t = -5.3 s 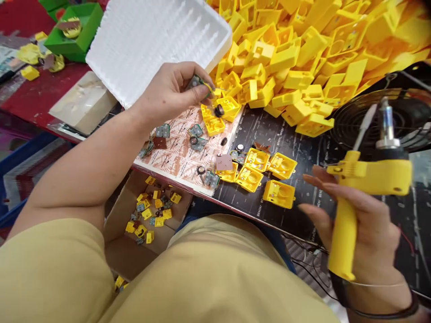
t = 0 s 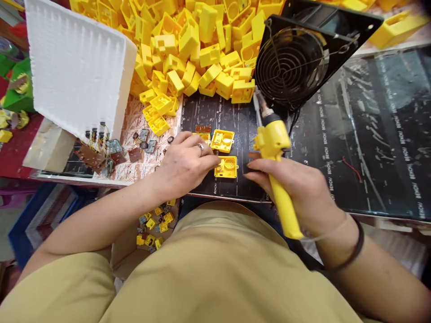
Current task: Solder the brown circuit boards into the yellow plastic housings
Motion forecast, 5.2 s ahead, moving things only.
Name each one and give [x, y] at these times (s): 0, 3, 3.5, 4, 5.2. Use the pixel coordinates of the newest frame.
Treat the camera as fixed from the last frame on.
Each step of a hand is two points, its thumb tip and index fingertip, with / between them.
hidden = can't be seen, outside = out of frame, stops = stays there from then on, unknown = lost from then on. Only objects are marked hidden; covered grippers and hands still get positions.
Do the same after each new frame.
yellow soldering gun: [272, 148] hidden hidden [288, 142] [247, 145]
yellow plastic housing: [226, 167] [178, 200] hidden hidden hidden
yellow plastic housing: [222, 140] [173, 170] hidden hidden hidden
yellow plastic housing: [202, 138] [153, 185] hidden hidden hidden
yellow plastic housing: [159, 126] [159, 126] [168, 106] hidden [205, 174]
yellow plastic housing: hidden hidden hidden [220, 156] [200, 144]
left hand: [217, 159]/[214, 162] [154, 211]/[162, 190] [173, 117]/[165, 95] [212, 164]/[218, 138] [217, 189]/[202, 163]

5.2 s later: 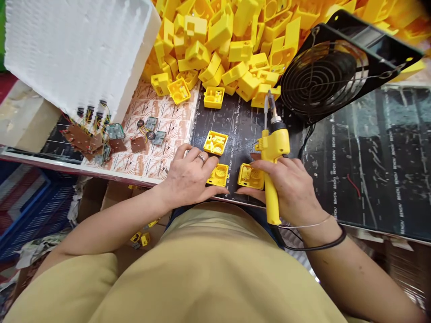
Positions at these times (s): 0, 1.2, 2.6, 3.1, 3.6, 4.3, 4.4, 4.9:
yellow soldering gun: [273, 151] [273, 155] [247, 141] hidden hidden [225, 102] [224, 99] [242, 92]
yellow plastic housing: [218, 175] [193, 172] [187, 159] [206, 166] stops
yellow plastic housing: [251, 176] [247, 172] [232, 163] [244, 172] hidden hidden hidden [250, 171]
small wired circuit board: hidden hidden hidden hidden [164, 105] [194, 137] [191, 136] [206, 132]
left hand: [230, 191]/[215, 163] [191, 183]/[202, 163] [197, 180]/[189, 147] [182, 150]/[181, 136] [156, 80]/[159, 103] [187, 133]/[201, 124] [185, 151]/[200, 123] [168, 143]/[171, 130]
right hand: [241, 183]/[251, 165] [245, 185]/[250, 169] [235, 174]/[230, 157] unknown

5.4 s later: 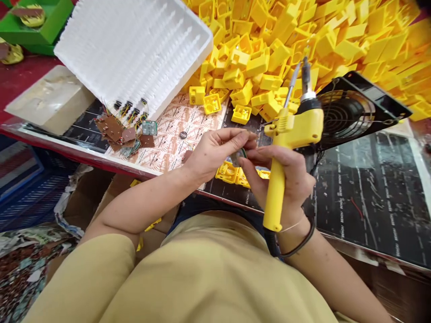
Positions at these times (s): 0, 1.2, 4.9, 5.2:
yellow soldering gun: [291, 135] hidden hidden [319, 147]
small wired circuit board: hidden hidden [212, 140] [228, 144]
left hand: [251, 128]/[252, 136] [222, 164]/[223, 165] [211, 136]/[208, 131] [231, 136]/[231, 138]

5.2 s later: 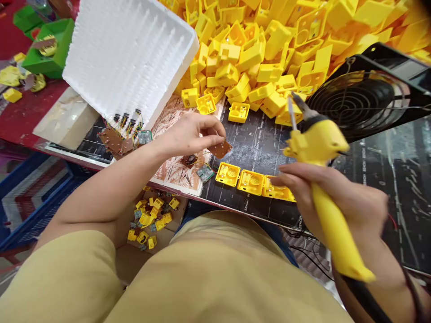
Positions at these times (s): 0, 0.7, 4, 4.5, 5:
yellow soldering gun: [317, 151] [267, 139] hidden [314, 205] [383, 183]
yellow plastic housing: [251, 182] [251, 182] [240, 177] stops
small wired circuit board: [220, 148] [227, 159] hidden hidden hidden
left hand: [222, 140]/[223, 141] [225, 150]/[222, 157] [235, 166]/[233, 169] stops
right hand: [277, 180]/[278, 173] [231, 167]/[235, 162] unknown

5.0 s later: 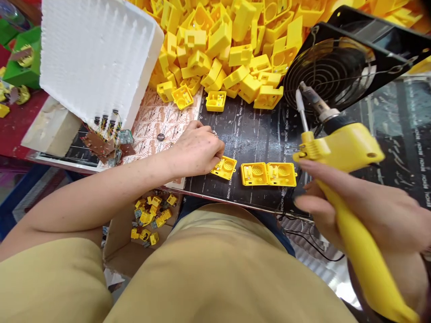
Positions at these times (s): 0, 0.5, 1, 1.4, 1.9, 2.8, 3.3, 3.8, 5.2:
yellow soldering gun: [333, 157] [294, 149] [252, 158] [217, 151] [210, 134] [270, 164] [274, 168] [278, 173] hidden
yellow plastic housing: [224, 167] [223, 168] [228, 133] stops
yellow plastic housing: [255, 174] [255, 174] [229, 179] [213, 179] [217, 177] stops
yellow plastic housing: [281, 174] [277, 174] hidden hidden hidden [244, 181] stops
small wired circuit board: hidden hidden [175, 153] [181, 159] [186, 163] hidden hidden hidden hidden
left hand: [216, 155]/[212, 161] [218, 179]/[230, 151] [166, 135]/[173, 133] [169, 154]/[167, 156] [172, 157]/[179, 135] [206, 169]/[207, 171] [207, 167]/[207, 171] [213, 173]/[213, 177] [207, 175]/[205, 178]
right hand: [298, 197]/[305, 168] [262, 188]/[269, 166] [230, 189]/[228, 175] [198, 187]/[196, 171] [193, 164]/[200, 150] [240, 195]/[243, 185] unknown

